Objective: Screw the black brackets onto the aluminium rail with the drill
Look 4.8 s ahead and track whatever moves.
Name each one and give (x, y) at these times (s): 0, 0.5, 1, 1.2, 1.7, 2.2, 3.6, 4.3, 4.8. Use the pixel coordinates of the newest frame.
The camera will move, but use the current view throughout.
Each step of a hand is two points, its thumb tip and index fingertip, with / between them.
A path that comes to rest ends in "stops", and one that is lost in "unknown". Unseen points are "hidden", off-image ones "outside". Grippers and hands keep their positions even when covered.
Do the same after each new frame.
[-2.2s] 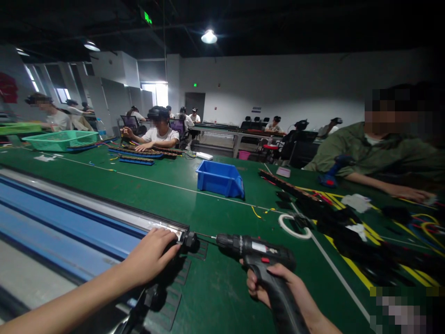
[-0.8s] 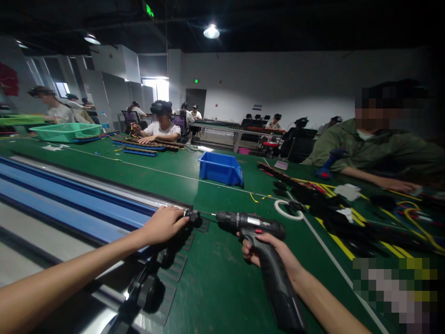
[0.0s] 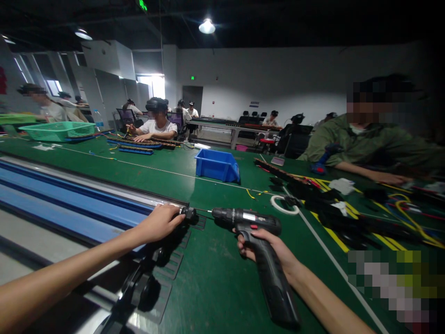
black cordless drill: (255, 231) (255, 232) (254, 232) (254, 232) (255, 233) (254, 233) (253, 233) (296, 226) (295, 227)
left hand: (185, 215)/(178, 221) (185, 215)/(179, 221) (185, 215)/(180, 221) (186, 215)/(179, 222) (185, 215)/(180, 222) (186, 215)/(181, 221) (186, 215)/(181, 222) (183, 209)/(180, 214) (250, 234)/(244, 227)
right hand: (250, 231)/(241, 232) (250, 230)/(246, 239) (249, 230)/(240, 233) (249, 230)/(242, 235) (249, 230)/(244, 240) (249, 230)/(243, 240) (247, 231)/(236, 232) (298, 221)/(283, 212) (298, 222)/(284, 215)

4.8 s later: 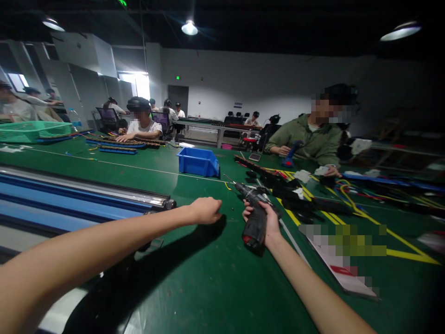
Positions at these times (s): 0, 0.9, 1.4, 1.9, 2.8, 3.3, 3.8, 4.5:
black cordless drill: (257, 208) (249, 207) (219, 225) stops
left hand: (221, 216)/(217, 211) (190, 189)/(186, 195) (154, 189)/(154, 190) (156, 191)/(156, 192) (158, 193)/(157, 194) (159, 194)/(157, 197) (158, 194)/(159, 197) (158, 198)/(159, 194)
right hand: (259, 203)/(250, 199) (251, 203)/(239, 198) (218, 219)/(203, 220) stops

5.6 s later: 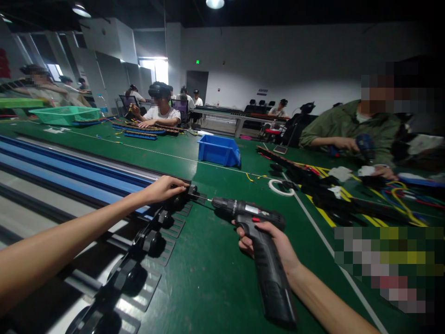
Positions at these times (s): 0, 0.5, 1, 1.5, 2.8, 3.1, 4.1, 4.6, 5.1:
black cordless drill: (257, 227) (253, 226) (252, 224) (253, 224) (249, 222) (249, 223) (263, 220) (257, 214) (250, 208)
left hand: (186, 190)/(190, 187) (186, 190)/(190, 188) (186, 190)/(187, 188) (187, 189)/(181, 196) (186, 190)/(182, 195) (186, 190)/(181, 196) (184, 187)/(182, 193) (174, 184)/(167, 192) (167, 182)/(161, 190)
right hand: (254, 222)/(241, 222) (251, 222)/(238, 222) (249, 221)/(241, 223) (249, 221)/(239, 223) (243, 219)/(236, 223) (243, 219)/(236, 223) (262, 213)/(248, 208) (258, 211)/(252, 221) (253, 206)/(263, 221)

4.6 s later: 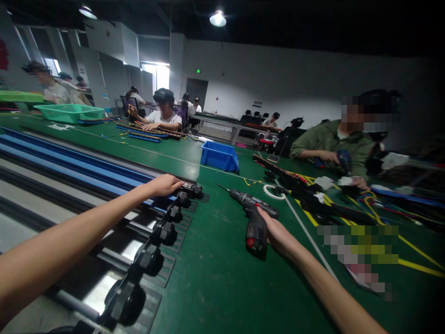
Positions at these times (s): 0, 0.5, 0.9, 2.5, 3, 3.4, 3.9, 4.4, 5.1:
black plastic bracket: (128, 303) (128, 303) (128, 303) (128, 303) hidden hidden hidden (198, 232) (207, 222)
right hand: (256, 210)/(251, 219) (253, 205)/(261, 218) (204, 217)/(205, 221) (202, 226)/(200, 231) outside/(102, 316) outside/(109, 309) outside/(109, 314) (189, 232)/(190, 227) (200, 227)/(209, 223)

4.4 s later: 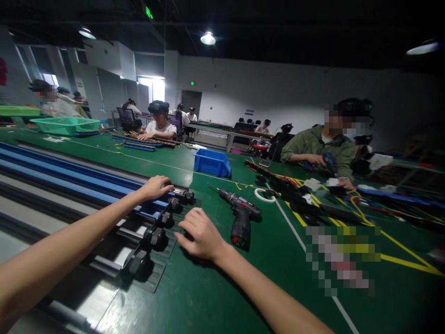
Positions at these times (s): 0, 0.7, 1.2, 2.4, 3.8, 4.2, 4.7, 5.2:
black plastic bracket: (188, 236) (198, 227) (248, 187) (258, 194) stops
right hand: (176, 235)/(179, 231) (189, 231)/(198, 226) (243, 182)/(246, 179) (251, 193)/(256, 188) (247, 195)/(252, 189) stops

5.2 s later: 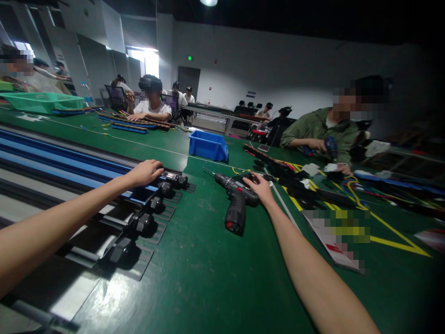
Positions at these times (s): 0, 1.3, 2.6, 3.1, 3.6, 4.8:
black plastic bracket: (252, 178) hidden (209, 210) stops
left hand: (164, 170)/(164, 168) (163, 169)/(162, 169) (162, 169)/(160, 169) (163, 170)/(161, 168) (163, 167)/(159, 168) (161, 164)/(153, 166)

